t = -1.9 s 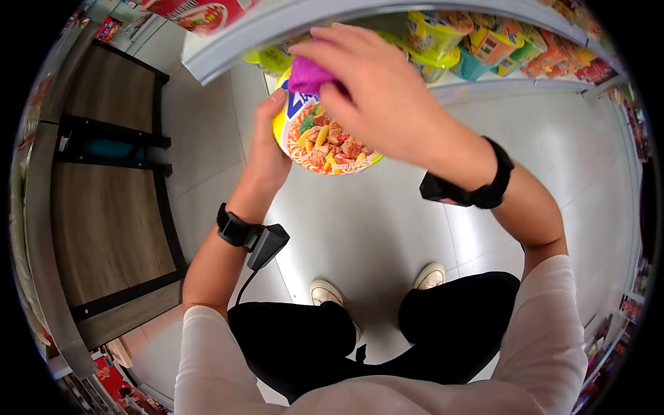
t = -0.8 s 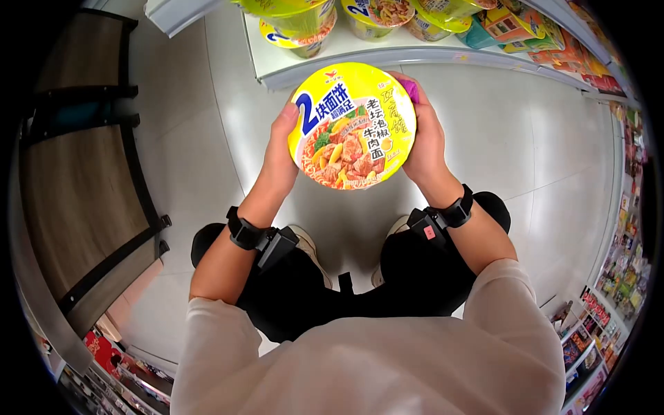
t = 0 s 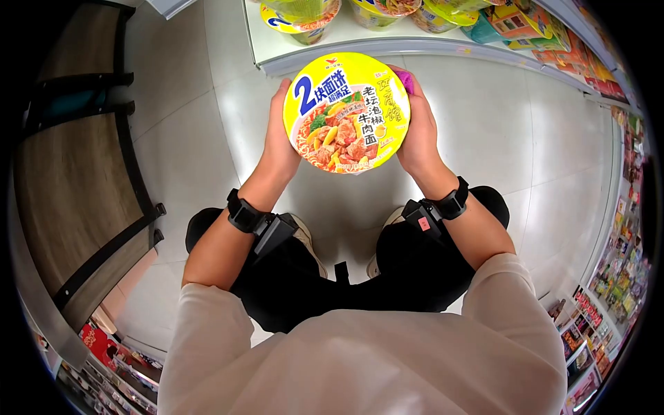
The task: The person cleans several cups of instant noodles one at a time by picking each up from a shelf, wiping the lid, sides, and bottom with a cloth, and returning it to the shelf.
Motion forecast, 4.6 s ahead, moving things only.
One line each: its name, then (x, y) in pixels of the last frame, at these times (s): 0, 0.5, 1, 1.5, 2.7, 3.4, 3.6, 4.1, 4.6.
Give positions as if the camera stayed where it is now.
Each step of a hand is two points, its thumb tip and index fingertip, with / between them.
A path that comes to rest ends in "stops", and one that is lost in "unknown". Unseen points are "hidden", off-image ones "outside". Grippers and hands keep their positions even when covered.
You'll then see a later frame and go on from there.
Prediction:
magenta cleaning cloth: (406, 81) (404, 82) (398, 78) (389, 73) (383, 81) (358, 95) (378, 75) (399, 67) (370, 85)
yellow instant noodle cup: (347, 113) (345, 115) (350, 116) (336, 108) (340, 115) (317, 121) (326, 109) (346, 89) (328, 99)
left hand: (281, 80)/(320, 85) (280, 87)/(312, 86) (276, 88)/(323, 92) (268, 80)/(314, 80) (290, 92)/(336, 80) (290, 86)/(335, 74) (286, 82)/(336, 71) (268, 70)/(312, 63) (268, 73)/(325, 67)
right hand: (404, 91)/(380, 68) (405, 91)/(378, 70) (400, 86)/(375, 79) (392, 81)/(369, 74) (392, 76)/(385, 55) (357, 147)/(333, 110) (367, 106)/(361, 56) (389, 83)/(394, 40) (366, 112)/(372, 60)

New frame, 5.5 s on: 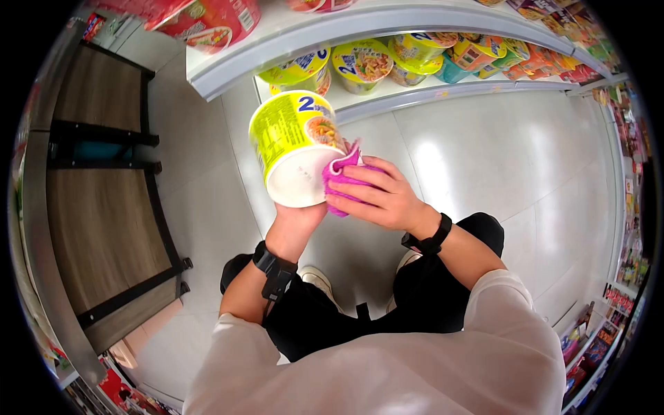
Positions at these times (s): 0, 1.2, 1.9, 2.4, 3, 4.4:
magenta cleaning cloth: (343, 178) (409, 117) (426, 87) (441, 67) (445, 67) (460, 81)
yellow instant noodle cup: (298, 147) (387, 71) (366, 60) stops
yellow instant noodle cup: (422, 47) (422, 47) (422, 47) (422, 47) (426, 53) (390, 113)
left hand: (284, 149)/(317, 133) (331, 142)/(338, 137) (355, 163)/(359, 154) (362, 174)/(363, 165) (359, 185)/(360, 172) (385, 110)/(367, 93)
right hand: (352, 204)/(332, 198) (414, 78)/(405, 84) (428, 48)/(420, 77) (443, 38)/(441, 48) (446, 40)/(436, 42) (453, 93)/(446, 77)

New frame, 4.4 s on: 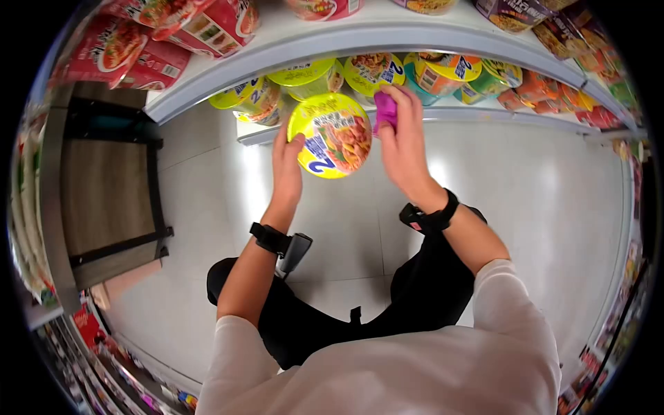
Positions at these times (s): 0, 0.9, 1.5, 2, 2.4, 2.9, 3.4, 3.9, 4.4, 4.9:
magenta cleaning cloth: (385, 110) (391, 122) (405, 139) (394, 139) (394, 135) (388, 136) (365, 160) (438, 190) (470, 188) (478, 180)
yellow instant noodle cup: (329, 135) (350, 164) (367, 159) (368, 175) (373, 172) (367, 173) (343, 157) (380, 158) (444, 138) (453, 131)
left hand: (297, 137)/(295, 117) (294, 151)/(326, 140) (317, 145)/(352, 138) (331, 161)/(366, 161) (335, 160)/(373, 159) (329, 162)/(365, 159) (318, 153)/(344, 141) (379, 187)/(326, 121) (362, 84)/(369, 100) (363, 85)/(364, 90)
right hand: (371, 124)/(367, 105) (398, 123)/(375, 110) (409, 136)/(398, 124) (397, 147)/(387, 137) (400, 138)/(388, 130) (394, 139)/(380, 130) (368, 191)/(354, 165) (416, 140)/(396, 147) (457, 146)/(435, 147) (462, 139)/(450, 139)

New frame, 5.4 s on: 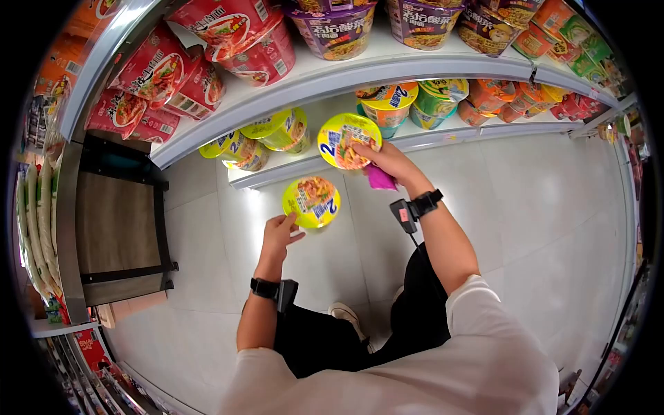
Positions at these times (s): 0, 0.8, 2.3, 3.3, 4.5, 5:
magenta cleaning cloth: (380, 177) (357, 162) (336, 183) (329, 182) (299, 192) (323, 173)
yellow instant noodle cup: (350, 142) (324, 122) stops
yellow instant noodle cup: (311, 202) (328, 212) (316, 219) (312, 208) (296, 210) (298, 196)
left hand: (292, 208)/(298, 216) (302, 215)/(308, 221) (268, 212)/(294, 206) (284, 198)/(295, 190) (263, 206)/(287, 191) (265, 206)/(287, 189)
right hand: (361, 149)/(359, 148) (349, 144)/(353, 141) (348, 176)/(328, 164) (329, 181)/(323, 164) (304, 218)/(293, 191) (326, 180)/(314, 168)

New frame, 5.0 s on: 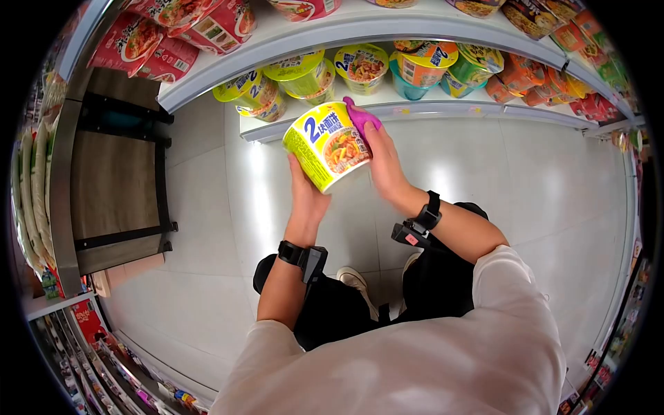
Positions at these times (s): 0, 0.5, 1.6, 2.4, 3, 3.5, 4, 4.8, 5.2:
magenta cleaning cloth: (362, 119) (346, 117) (403, 155) (368, 96) (423, 110) (432, 95) (493, 144) (427, 123) (433, 100)
yellow instant noodle cup: (328, 144) (323, 145) (351, 109) (360, 58) (364, 52) stops
orange and yellow instant noodle cup: (424, 63) (424, 63) (424, 63) (424, 63) (424, 63) (424, 64) (436, 116) (413, 106) (421, 112)
left hand: (289, 153)/(314, 137) (290, 147)/(322, 129) (363, 140)/(325, 100) (378, 187)/(374, 174) (397, 164)/(394, 154) (423, 136)/(425, 135) (405, 100)/(412, 96) (387, 115)/(385, 99) (406, 121)/(388, 99)
right hand: (366, 127)/(351, 114) (353, 138)/(348, 111) (379, 110)/(368, 115) (372, 62)/(370, 68) (428, 68)/(419, 85) (435, 60)/(427, 72) (466, 112)/(449, 116) (440, 160)/(424, 137) (435, 124)/(431, 91)

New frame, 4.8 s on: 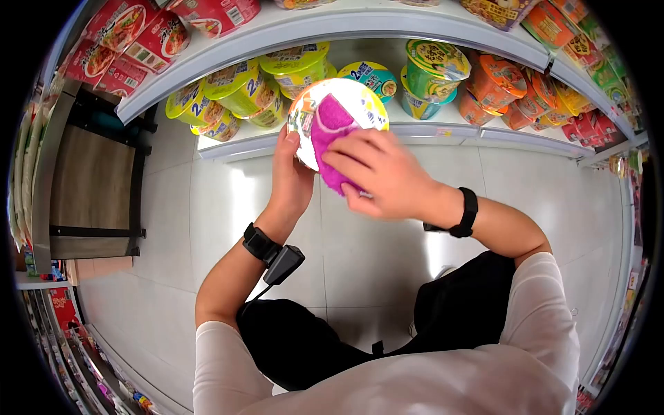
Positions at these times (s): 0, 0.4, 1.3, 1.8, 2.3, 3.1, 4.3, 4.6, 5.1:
magenta cleaning cloth: (334, 140) (342, 110) (324, 148) (388, 116) (339, 92) (345, 103) (380, 95) (344, 104) (345, 167)
orange and yellow instant noodle cup: (337, 122) (345, 129) (336, 116) (340, 121) (334, 138) (331, 140) (330, 118) (320, 123) (317, 118)
left hand: (294, 133)/(307, 116) (314, 139)/(309, 116) (292, 128)/(291, 107) (286, 119)/(337, 122) (333, 139)/(326, 118) (309, 138)/(320, 106) (278, 115)/(343, 107) (278, 119)/(337, 112) (268, 119)/(329, 107)
right hand: (355, 186)/(325, 157) (348, 141)/(337, 99) (347, 174)/(320, 146) (398, 112)/(383, 70) (353, 159)/(322, 120) (377, 149)/(340, 111) (392, 113)/(375, 86) (359, 162)/(332, 133) (366, 201)/(351, 192)

